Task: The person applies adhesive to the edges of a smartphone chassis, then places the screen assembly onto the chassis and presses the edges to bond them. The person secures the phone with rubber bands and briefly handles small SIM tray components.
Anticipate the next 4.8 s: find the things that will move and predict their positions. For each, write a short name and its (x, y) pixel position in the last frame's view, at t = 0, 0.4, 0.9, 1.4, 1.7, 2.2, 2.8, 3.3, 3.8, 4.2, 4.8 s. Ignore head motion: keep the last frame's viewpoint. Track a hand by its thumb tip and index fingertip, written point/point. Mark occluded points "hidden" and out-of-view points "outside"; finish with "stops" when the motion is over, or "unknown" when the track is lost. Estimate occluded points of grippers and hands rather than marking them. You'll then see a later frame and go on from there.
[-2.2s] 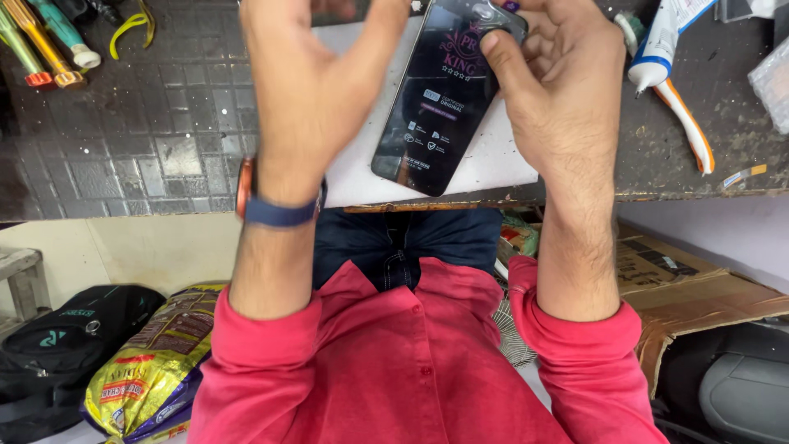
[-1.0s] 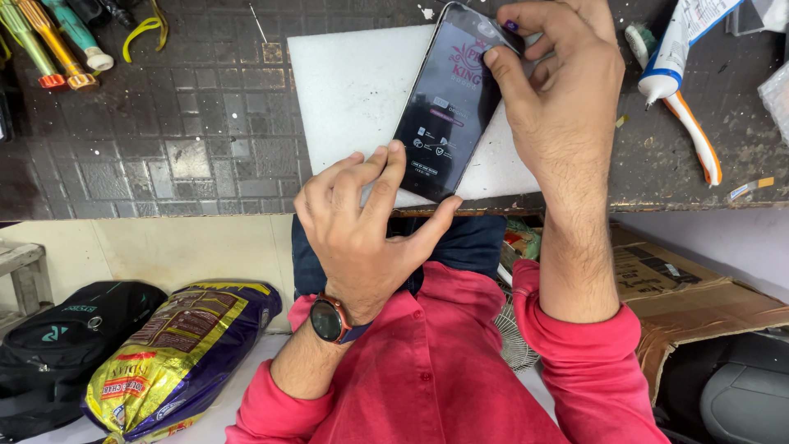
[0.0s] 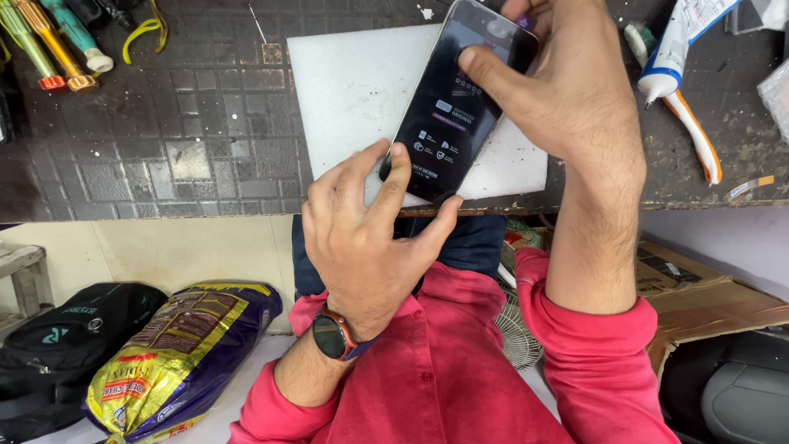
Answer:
smartphone with black screen and gold back: (459, 101) (468, 105) (474, 146) (383, 236) (447, 207) (461, 222) (456, 223) (420, 219) (404, 241) (419, 262) (445, 274)
left hand: (449, 199)/(402, 152) (453, 204)/(379, 138) (411, 195)/(388, 174) (424, 275)/(340, 225) (494, 215)/(475, 182) (470, 254)/(479, 191) (467, 247)/(477, 205) (420, 237)/(421, 198) (284, 258)/(290, 218) (372, 305)/(352, 272) (373, 294)/(357, 272)
right hand: (476, 67)/(517, 24) (465, 74)/(495, 8) (539, 127)/(566, 81) (451, 196)/(446, 169) (463, 200)/(494, 146) (531, 224)/(535, 186) (516, 230)/(531, 188) (432, 199)/(466, 156) (445, 247)/(463, 219) (454, 265)/(467, 239) (486, 315)/(509, 256)

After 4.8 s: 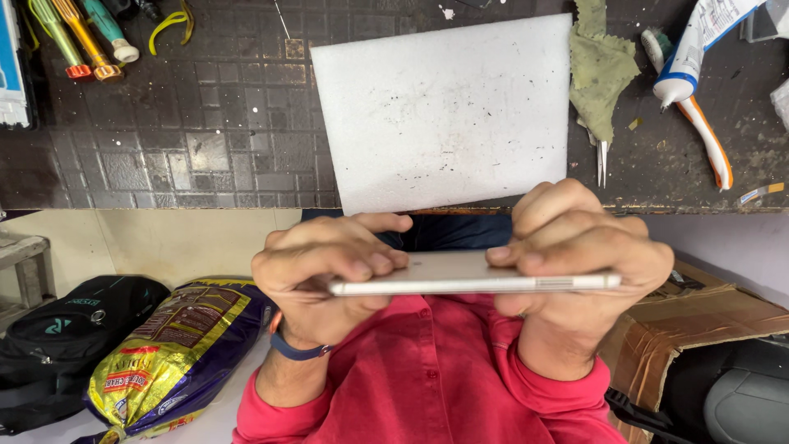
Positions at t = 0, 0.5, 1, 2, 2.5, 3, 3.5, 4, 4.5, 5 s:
smartphone with black screen and gold back: (462, 274) (477, 264) (493, 284) (489, 299) (431, 249) (511, 218) (509, 203) (504, 213) (498, 216) (508, 210)
left hand: (391, 292)/(374, 271) (453, 288)/(447, 263) (464, 313)/(453, 299) (487, 309)/(489, 296) (441, 287)/(460, 238) (440, 216)/(361, 138) (494, 221)/(486, 182) (488, 227)/(483, 204) (481, 229)/(478, 204) (498, 225)/(493, 183)
right hand: (503, 314)/(526, 257) (502, 260)/(535, 184) (521, 257)/(555, 193) (508, 256)/(546, 196) (460, 308)/(492, 244) (498, 226)/(549, 204) (513, 214)/(512, 169) (556, 240)/(515, 183) (541, 246)/(510, 189) (527, 224)/(526, 179)

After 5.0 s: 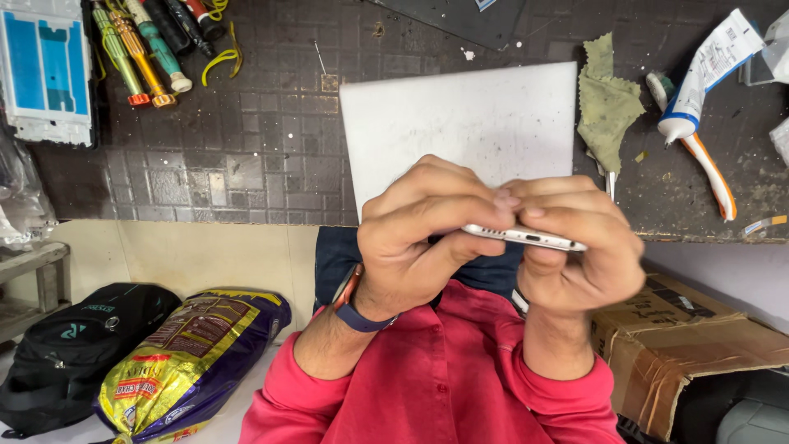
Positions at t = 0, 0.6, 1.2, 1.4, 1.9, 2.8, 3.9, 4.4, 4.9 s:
smartphone with black screen and gold back: (518, 236) (513, 300) (514, 327) (516, 329) (529, 234) (481, 288) (555, 310) (527, 358) (526, 231)
left hand: (509, 248)/(505, 212) (477, 323)/(471, 281) (468, 350)/(465, 310) (472, 352)/(470, 312) (454, 290)/(428, 227) (459, 280)/(439, 228) (465, 325)/(456, 295) (504, 413)/(506, 346) (525, 285)/(524, 252)
right hand: (535, 249)/(535, 208) (549, 314)/(543, 273) (542, 337)/(532, 299) (539, 334)/(531, 300) (642, 241)/(617, 235) (516, 332)/(511, 294) (618, 324)/(619, 298) (503, 363)/(519, 327) (508, 248)/(539, 225)

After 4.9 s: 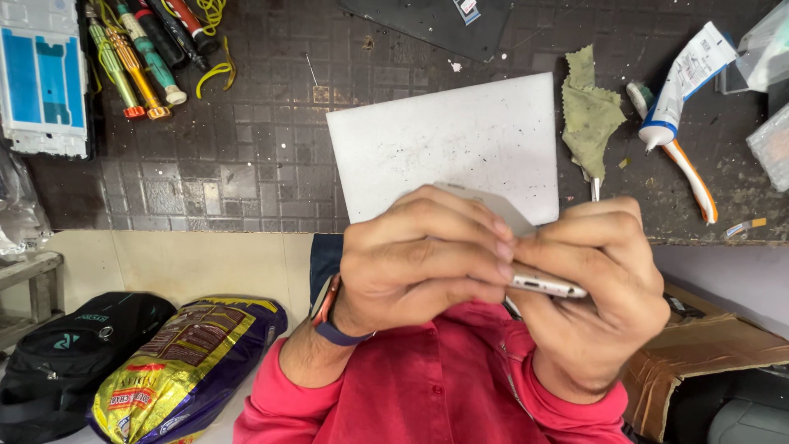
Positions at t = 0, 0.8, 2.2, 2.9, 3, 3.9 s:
smartphone with black screen and gold back: (508, 247) (495, 219) (493, 217) (498, 233) (512, 243) (432, 337)
left hand: (508, 298)/(505, 267) (494, 268)/(484, 236) (475, 291)/(489, 257) (492, 277)/(498, 248) (498, 276)/(507, 242) (446, 319)/(492, 303)
right hand: (493, 262)/(521, 241) (497, 268)/(525, 242) (511, 286)/(526, 256) (500, 260)/(529, 236) (516, 253)/(552, 233) (473, 297)/(475, 271)

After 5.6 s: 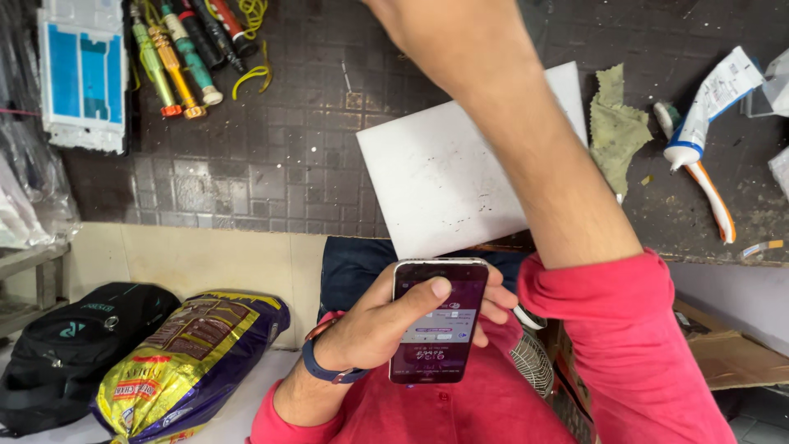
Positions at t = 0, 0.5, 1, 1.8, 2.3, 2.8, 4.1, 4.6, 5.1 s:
smartphone with black screen and gold back: (438, 322) (441, 315) (447, 308) (493, 327) (488, 334) (480, 345) (513, 325) (536, 367) (517, 302)
yellow rubber band: hidden hidden hidden (518, 241) (565, 279) (561, 317) (507, 326) (557, 319) (533, 297)
left hand: (444, 280)/(490, 273) (448, 273)/(494, 268) (455, 262)/(504, 247) (504, 291)/(524, 266) (509, 309)/(517, 304) (493, 321)/(489, 316) (510, 351)/(535, 282) (522, 386)/(573, 321) (523, 335)/(541, 270)

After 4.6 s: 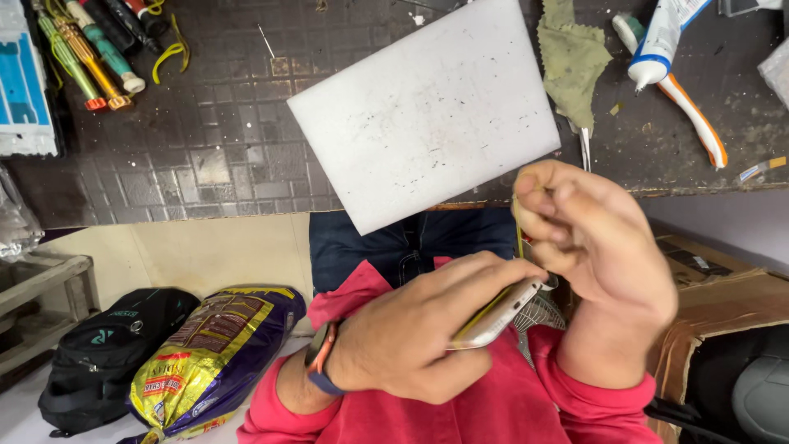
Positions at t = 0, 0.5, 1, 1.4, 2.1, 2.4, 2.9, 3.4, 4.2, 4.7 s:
smartphone with black screen and gold back: (491, 318) (471, 253) (427, 261) (513, 262) (478, 312) (477, 318) (431, 271) (411, 247) (379, 265) (420, 293)
yellow rubber band: (513, 265) (483, 244) (421, 217) (426, 287) (449, 368) (451, 380) (442, 339) (444, 325) (398, 329) (403, 348)
left hand: (479, 341)/(525, 264) (480, 287)/(494, 215) (442, 234)/(467, 197) (402, 293)/(411, 272) (428, 262)/(520, 292) (423, 259)/(519, 318) (342, 218)/(490, 226) (303, 204)/(454, 213) (278, 226)/(443, 207) (352, 257)/(487, 235)
right hand: (573, 181)/(530, 196) (490, 298)/(453, 241) (459, 320)/(460, 257) (603, 266)/(585, 249) (497, 272)/(485, 254) (500, 266)/(479, 259) (501, 328)/(557, 232) (459, 345)/(512, 282) (475, 347)/(491, 266) outside

